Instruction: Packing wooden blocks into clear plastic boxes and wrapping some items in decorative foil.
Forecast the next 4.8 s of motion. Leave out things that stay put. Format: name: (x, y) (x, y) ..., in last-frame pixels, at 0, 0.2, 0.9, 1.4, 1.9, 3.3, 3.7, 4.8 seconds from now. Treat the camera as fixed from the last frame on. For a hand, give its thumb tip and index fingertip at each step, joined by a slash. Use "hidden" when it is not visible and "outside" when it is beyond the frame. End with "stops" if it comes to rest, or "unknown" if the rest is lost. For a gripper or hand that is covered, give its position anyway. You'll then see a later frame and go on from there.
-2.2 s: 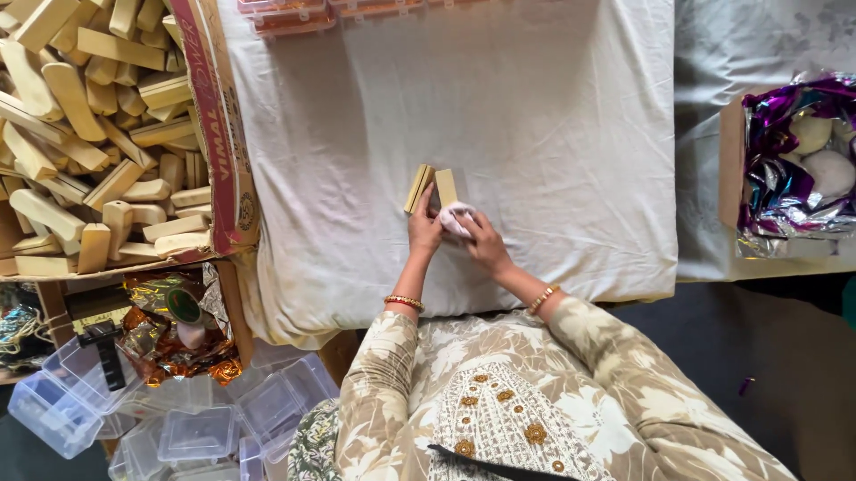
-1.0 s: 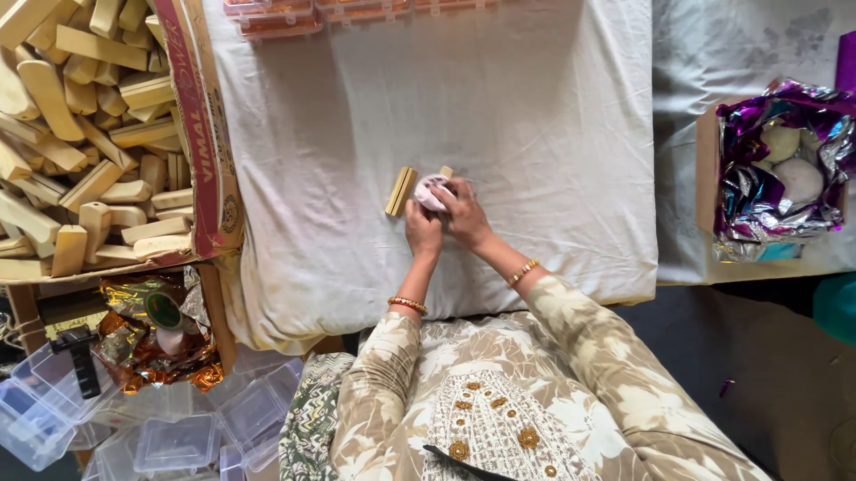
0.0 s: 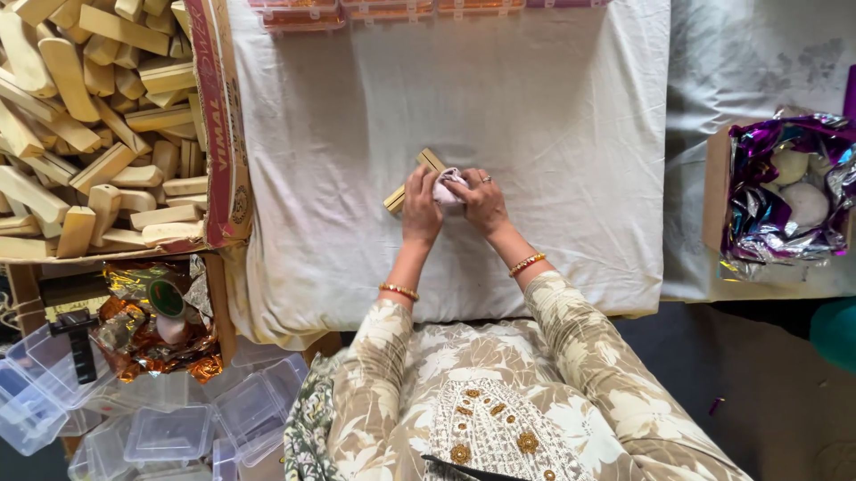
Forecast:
grooved wooden block: (435, 166) (447, 178) (459, 205) (471, 191) (474, 182) (505, 151) stops
grooved wooden block: (400, 196) (400, 196) (400, 196) (400, 196) (400, 196) (439, 195) (454, 194) (415, 203)
pale pink wiping cloth: (448, 187) (486, 193) (467, 186) (486, 170) (478, 156) (452, 206) (452, 166) (472, 188)
left hand: (433, 195)/(437, 172) (434, 178)/(444, 162) (466, 208)/(455, 199) (467, 205)/(455, 196) (470, 191)/(470, 185) (439, 198)/(429, 182) (458, 197)/(452, 182) (472, 196)/(466, 185)
right hand: (461, 193)/(446, 178) (492, 206)/(484, 185) (470, 199)/(464, 180) (493, 187)/(488, 166) (482, 173)/(480, 164) (456, 222)/(458, 196) (461, 182)/(462, 158) (485, 199)/(488, 179)

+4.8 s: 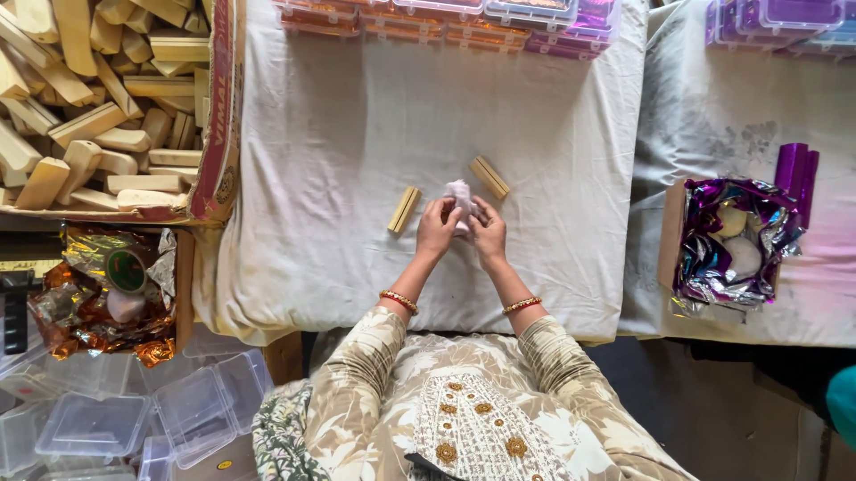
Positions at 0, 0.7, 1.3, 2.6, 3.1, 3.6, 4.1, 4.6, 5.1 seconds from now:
grooved wooden block: (403, 210) (403, 210) (403, 210) (404, 206) (418, 209) (439, 203) (419, 186) (419, 197) (437, 204)
pale pink wiping cloth: (459, 203) (468, 219) (466, 220) (448, 210) (455, 205) (454, 177) (434, 209) (434, 174) (447, 154)
left hand: (459, 210)/(453, 200) (442, 223)/(426, 212) (439, 224)/(438, 211) (415, 220)/(407, 201) (423, 221)/(415, 200) (437, 204)/(449, 200) (405, 189)/(425, 191) (410, 193)/(423, 184) (424, 190)/(430, 177)
right hand: (469, 215)/(474, 197) (496, 210)/(506, 196) (452, 227)/(459, 209) (432, 231)/(448, 205) (459, 220)/(462, 199) (457, 195)/(458, 168) (435, 230)/(429, 203) (442, 197)/(441, 167) (452, 173)/(453, 146)

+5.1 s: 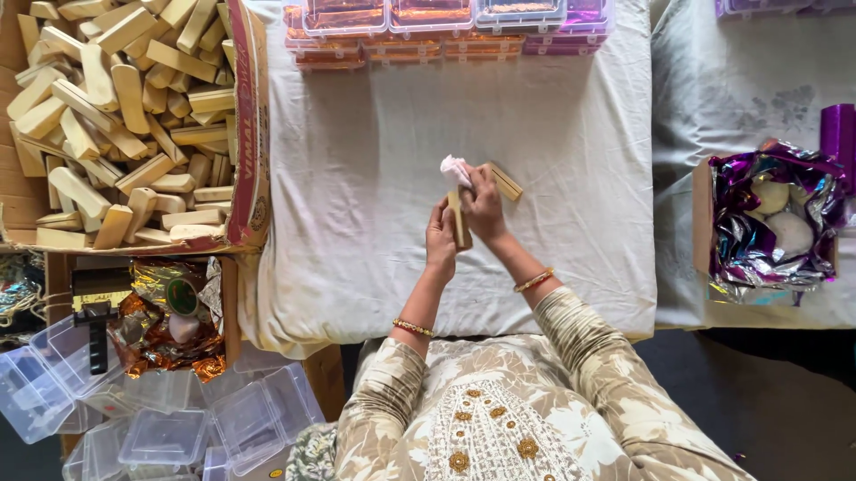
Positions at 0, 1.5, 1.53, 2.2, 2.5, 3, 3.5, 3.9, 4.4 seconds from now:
grooved wooden block: (457, 219) (463, 217) (457, 217) (471, 230) (429, 195) (450, 212) (471, 229) (452, 213) (467, 215)
pale pink wiping cloth: (456, 171) (474, 193) (477, 196) (479, 179) (450, 225) (446, 201) (475, 179) (472, 215) (482, 179)
left hand: (442, 207)/(448, 194) (460, 218)/(456, 200) (457, 216)/(451, 195) (468, 210)/(468, 191) (431, 195)/(423, 172) (432, 210)/(446, 197) (464, 210)/(467, 194) (450, 203)/(453, 197) (472, 217)/(467, 195)
right hand: (463, 188)/(460, 164) (482, 199)/(474, 188) (481, 203)/(473, 195) (475, 185)/(478, 167) (449, 234)/(453, 224) (448, 221)/(447, 205) (479, 186)/(481, 178) (469, 215)/(470, 202) (481, 183)/(482, 181)

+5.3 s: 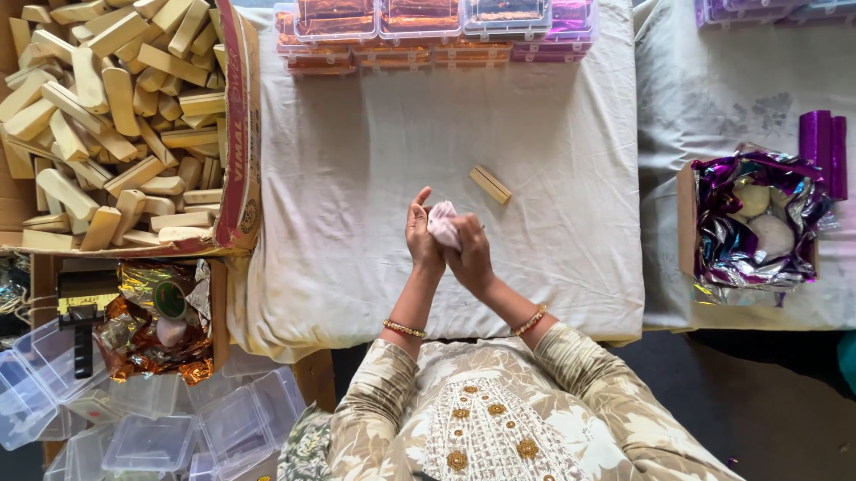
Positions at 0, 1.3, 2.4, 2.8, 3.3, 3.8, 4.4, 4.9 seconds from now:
grooved wooden block: hidden (444, 232) (462, 207) (435, 201) (434, 195) (453, 213) (458, 216) (456, 224)
pale pink wiping cloth: (443, 224) (441, 197) (468, 177) (441, 230) (450, 213) (462, 175) (458, 175) (451, 189)
left hand: (416, 205)/(428, 190) (427, 209)/(446, 200) (461, 213)/(460, 203) (423, 205)/(428, 186) (427, 199)/(426, 181) (441, 200)/(449, 185) (446, 200)/(459, 191) (434, 200)/(452, 189)
right hand: (444, 233)/(449, 221) (442, 203)/(443, 193) (468, 185)/(471, 175) (446, 241)/(439, 223) (452, 220)/(453, 208) (461, 182)/(462, 174) (459, 184)/(461, 173) (454, 205)/(456, 189)

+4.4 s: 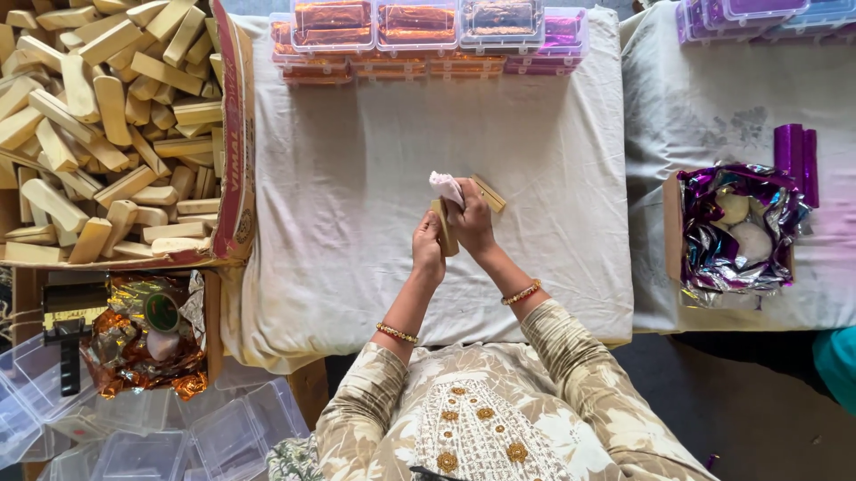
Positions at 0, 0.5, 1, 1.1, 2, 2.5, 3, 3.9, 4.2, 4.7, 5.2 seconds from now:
grooved wooden block: (488, 194) (488, 194) (488, 194) (488, 194) (488, 194) (488, 194) (476, 193) (463, 191) (463, 194) (409, 201) (412, 199)
grooved wooden block: (444, 227) (442, 235) (419, 214) (428, 228) (406, 216) (424, 220) (448, 227) (405, 230) (411, 216) (419, 220) (406, 213)
pale pink wiping cloth: (445, 187) (439, 200) (432, 235) (433, 223) (425, 225) (439, 219) (443, 200) (431, 233) stops
left hand: (432, 211)/(446, 202) (420, 212)/(439, 201) (402, 210)/(409, 196) (408, 210)/(415, 198) (399, 214)/(407, 208) (405, 211)/(415, 191) (453, 229)/(456, 219) (395, 224)/(377, 209) (404, 211)/(391, 195) (410, 220)/(399, 210) (413, 223)/(400, 216)
right hand: (446, 196)/(449, 185) (441, 216)/(444, 201) (435, 240)/(436, 229) (437, 228)/(438, 218) (421, 239)/(426, 221) (443, 220)/(443, 213) (449, 209)/(444, 199) (456, 218)/(457, 199) (466, 209)/(470, 184) (430, 211)/(424, 194) (428, 213)/(430, 196)

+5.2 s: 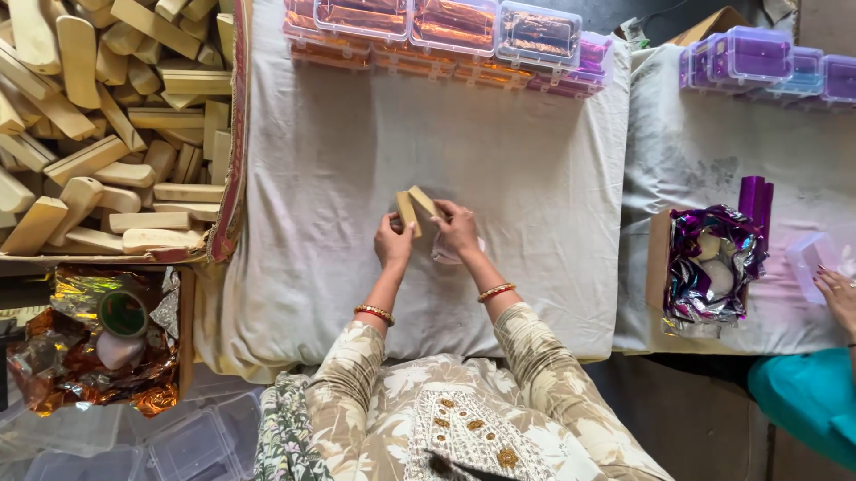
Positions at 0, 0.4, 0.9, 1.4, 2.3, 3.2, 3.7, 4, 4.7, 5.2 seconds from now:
grooved wooden block: (424, 203) (422, 206) (427, 213) (429, 212) (430, 213) (449, 196) (453, 189) stops
grooved wooden block: (407, 212) (414, 219) (422, 222) (428, 221) (430, 222) (448, 211) (451, 204) stops
left hand: (413, 224)/(400, 215) (415, 225)/(390, 204) (407, 216)/(409, 197) (411, 218)/(407, 201) (414, 218)/(410, 201) (383, 288)/(369, 260) (149, 309)/(140, 300) (225, 281)/(184, 264) (165, 362)/(143, 354) (141, 355)/(135, 360)
right hand: (433, 217)/(436, 199) (427, 232)/(431, 204) (436, 233)/(441, 208) (445, 226)/(447, 201) (446, 228)/(447, 203) (462, 220)/(466, 192) (464, 237)/(470, 211) (449, 263)/(451, 242) (443, 257)/(441, 236) (443, 256)/(442, 236)

